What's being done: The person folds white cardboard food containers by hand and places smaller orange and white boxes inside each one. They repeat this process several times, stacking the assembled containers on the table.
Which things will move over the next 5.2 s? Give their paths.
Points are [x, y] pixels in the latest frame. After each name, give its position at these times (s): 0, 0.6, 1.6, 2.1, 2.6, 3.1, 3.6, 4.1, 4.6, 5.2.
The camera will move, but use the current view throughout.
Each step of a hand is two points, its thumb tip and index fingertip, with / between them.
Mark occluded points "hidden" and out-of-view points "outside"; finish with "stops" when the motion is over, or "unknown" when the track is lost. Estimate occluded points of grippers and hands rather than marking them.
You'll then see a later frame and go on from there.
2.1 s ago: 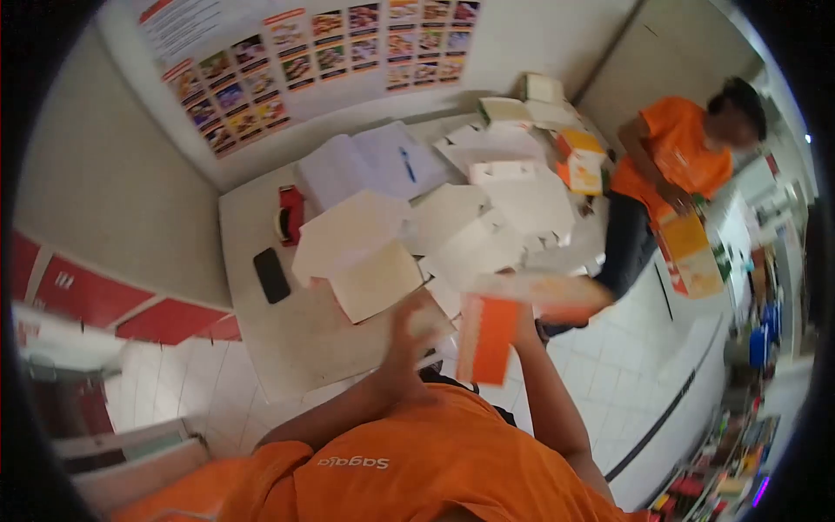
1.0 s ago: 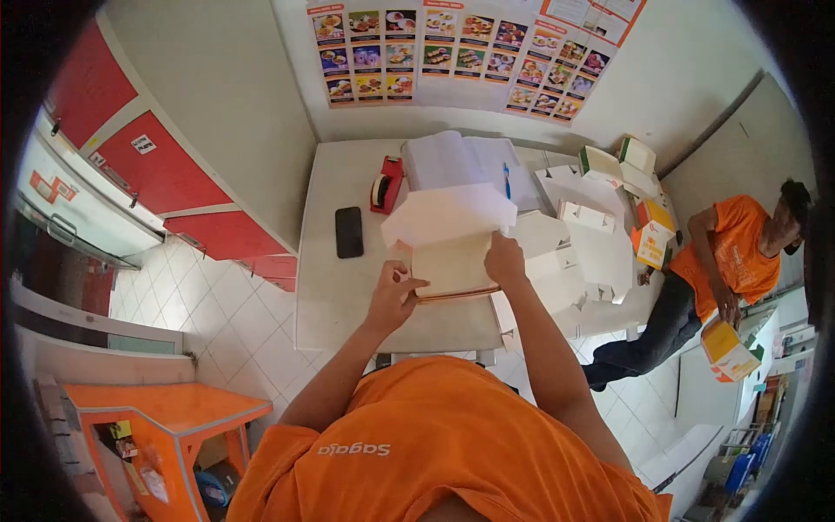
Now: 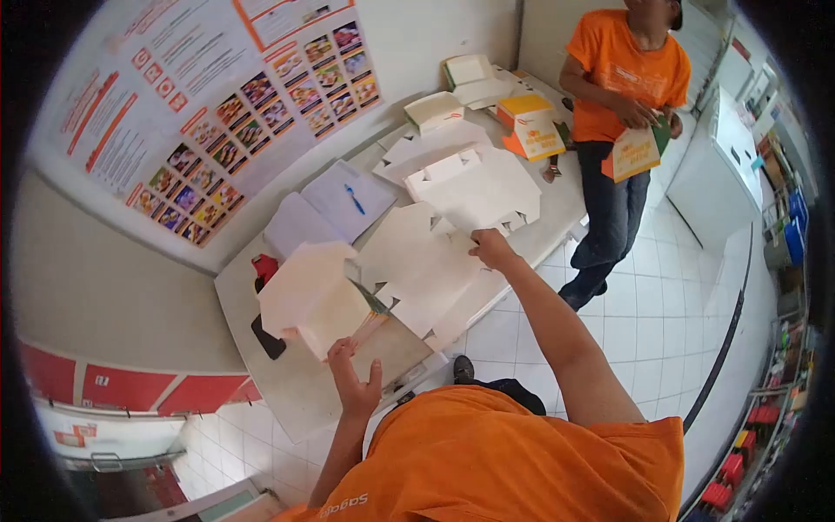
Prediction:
orange and white cardboard food box: [420, 268] [442, 267] [395, 349] [393, 477] outside outside outside outside outside outside
left hand: [376, 358]/[354, 338] [442, 311]/[438, 304] [370, 303]/[384, 284] [435, 434]/[446, 438] [435, 465]/[452, 463] [389, 509]/[412, 496] [410, 493]/[440, 458] [425, 504]/[443, 500] [415, 491]/[429, 496] [375, 496]/[405, 499]
right hand: [470, 249]/[475, 234] [476, 248]/[472, 242] [498, 343]/[453, 309] [432, 454]/[453, 446] [418, 507]/[453, 514] [394, 518]/[415, 513] outside [403, 508]/outside [401, 508]/[402, 516] outside

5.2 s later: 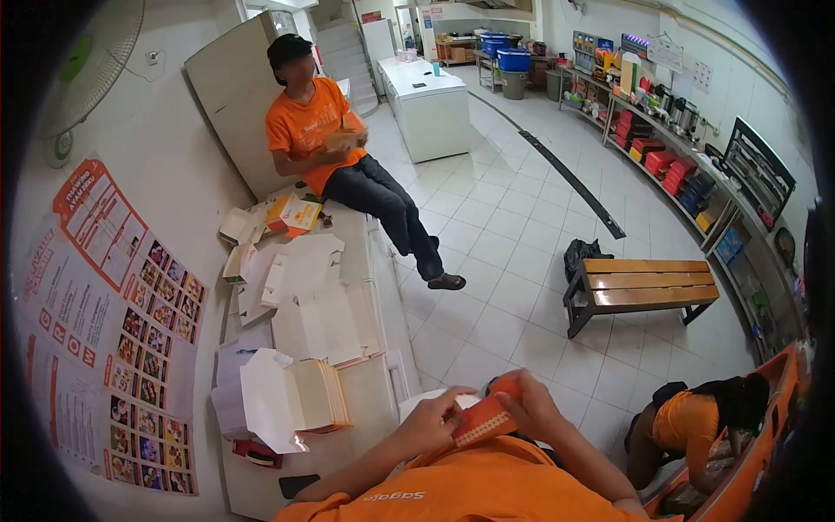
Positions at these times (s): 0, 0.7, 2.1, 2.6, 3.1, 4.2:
orange and white cardboard food box: [483, 415] [474, 377] [338, 308] [272, 392] [279, 397] [286, 386]
left hand: [463, 417]/[473, 387] [499, 414]/[484, 372] [323, 407]/[299, 415] [312, 425]/[300, 428] [314, 427]/[297, 417] [345, 369]/[321, 370]
right hand: [496, 398]/[501, 381] [496, 369]/[482, 372] [333, 309]/[324, 322] [295, 365]/[286, 354] [288, 359]/[280, 358] [325, 292]/[324, 289]

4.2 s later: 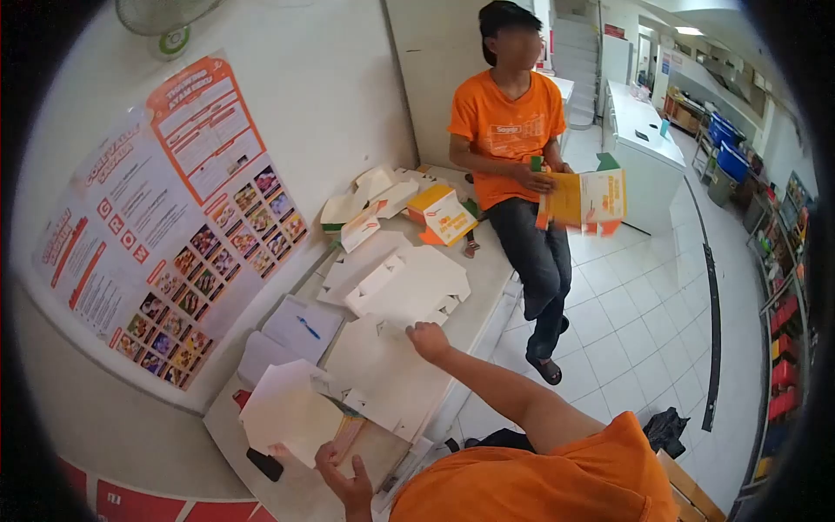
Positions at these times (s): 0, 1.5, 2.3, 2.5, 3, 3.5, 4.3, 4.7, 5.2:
orange and white cardboard food box: [385, 372] [342, 342] [418, 499] outside outside outside outside outside outside
left hand: [357, 454]/[333, 442] [324, 373]/[331, 363] [413, 513]/[429, 495] outside outside outside outside outside outside
right hand: [413, 336]/[414, 332] [389, 419]/[370, 384] outside outside outside outside outside outside outside

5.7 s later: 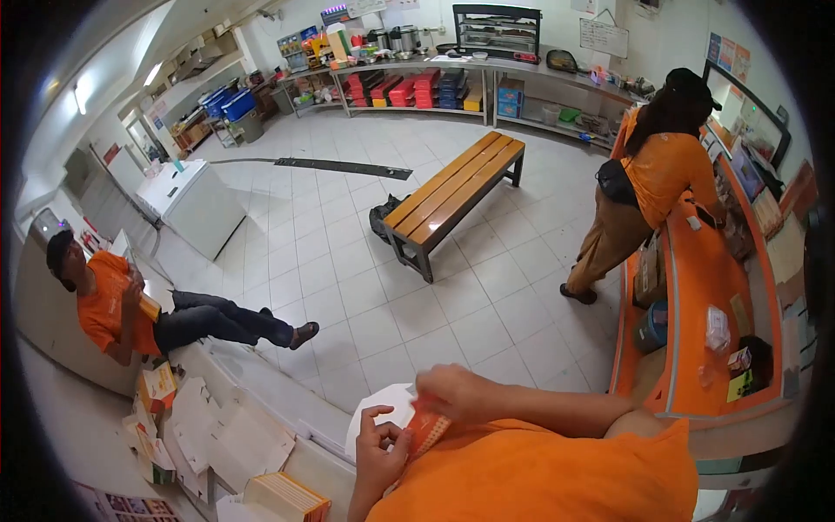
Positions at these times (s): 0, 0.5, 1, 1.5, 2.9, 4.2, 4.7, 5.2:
orange and white cardboard food box: [415, 424] [385, 369] [371, 411] [320, 400] outside [226, 495] [226, 495] hidden
orange and white cardboard food box: [250, 441] [250, 441] [250, 441] [250, 441] [250, 441] [232, 448] [199, 434] [272, 399]
left hand: [411, 430]/[393, 411] [430, 410]/[375, 389] [402, 436]/[358, 407] [381, 417]/[335, 404] outside [224, 429]/[226, 437] [221, 424]/[216, 415] [277, 404]/[278, 389]
right hand: [418, 405]/[426, 394] [401, 389]/[402, 396] [383, 385]/[374, 374] [361, 367]/[367, 359] [252, 501]/[245, 500] [221, 420]/[215, 418] [215, 404]/[193, 397] [290, 397]/[269, 377]

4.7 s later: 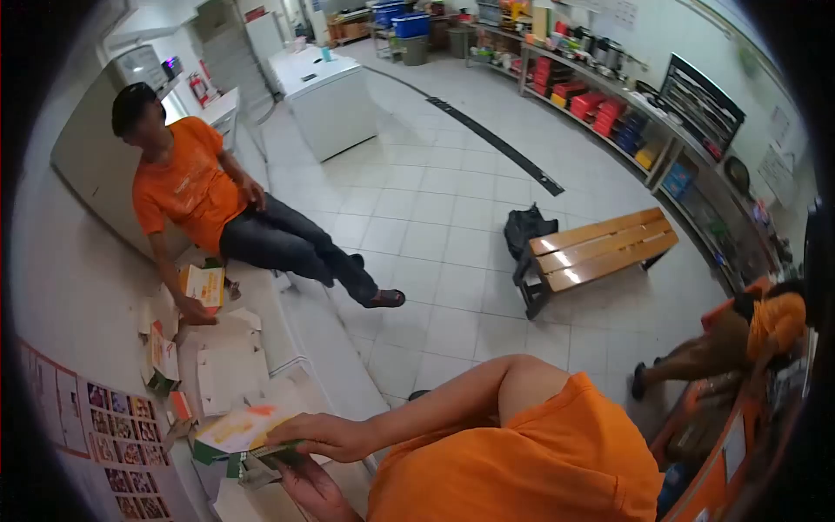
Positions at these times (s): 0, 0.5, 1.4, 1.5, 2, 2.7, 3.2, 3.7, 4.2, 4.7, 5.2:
orange and white cardboard food box: [248, 440] [377, 462] [502, 518] [499, 508] [545, 505] [522, 512] [505, 510] outside [538, 503] outside [419, 501]
left hand: [290, 457]/[282, 436] [377, 470]/[381, 447] outside/[466, 502] [457, 505]/[454, 486] [485, 492]/[481, 466] [482, 493]/[483, 470] [458, 503]/[465, 484] outside/[497, 508] [506, 521]/[491, 503] outside outside
right hand: [304, 461]/[271, 440] [403, 480]/[395, 461] outside outside/[500, 517] [575, 507]/[594, 485] outside outside/[527, 506] outside outside/[497, 516] [481, 509]/[482, 487] [399, 468]/[384, 449]

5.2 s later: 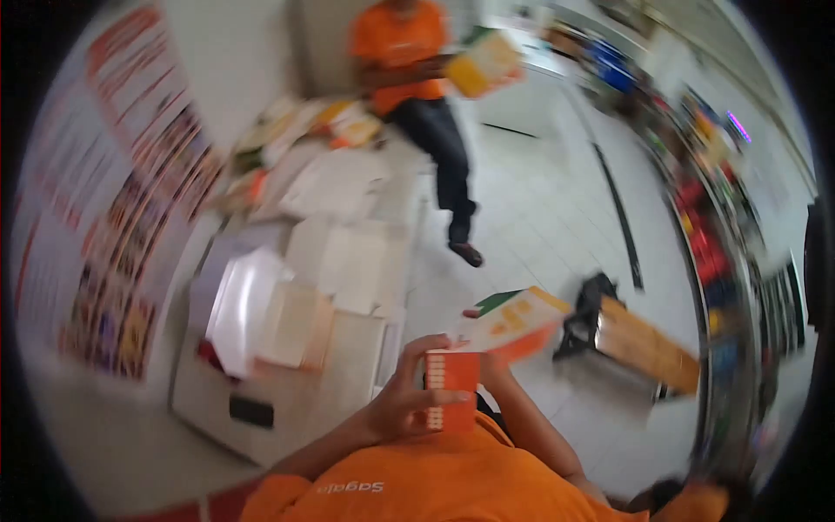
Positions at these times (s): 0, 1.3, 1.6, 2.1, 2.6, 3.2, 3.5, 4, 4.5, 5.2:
orange and white cardboard food box: [476, 365] [264, 322] [284, 303] stops
orange and white cardboard food box: [350, 265] [350, 265] [350, 265] [341, 275] [342, 245] [344, 246] [378, 269] [457, 343] [470, 344] [448, 320]
left hand: [456, 416]/[464, 391] [284, 378]/[278, 352] [284, 371]/[265, 349] [363, 303]/[344, 292] [341, 232]/[335, 234] [405, 232]/[404, 221] [415, 266]/[405, 259] [444, 377]/[456, 352] [451, 354]/[428, 299] [473, 332]/[480, 325]
right hand: [447, 346]/[456, 317] [283, 285]/[280, 276] [285, 283]/[290, 270] [374, 227]/[372, 222] [419, 241]/[391, 222] [430, 237]/[416, 213] [439, 290]/[436, 256] [471, 375]/[475, 356] [529, 378]/[538, 359] [493, 378]/[510, 371]

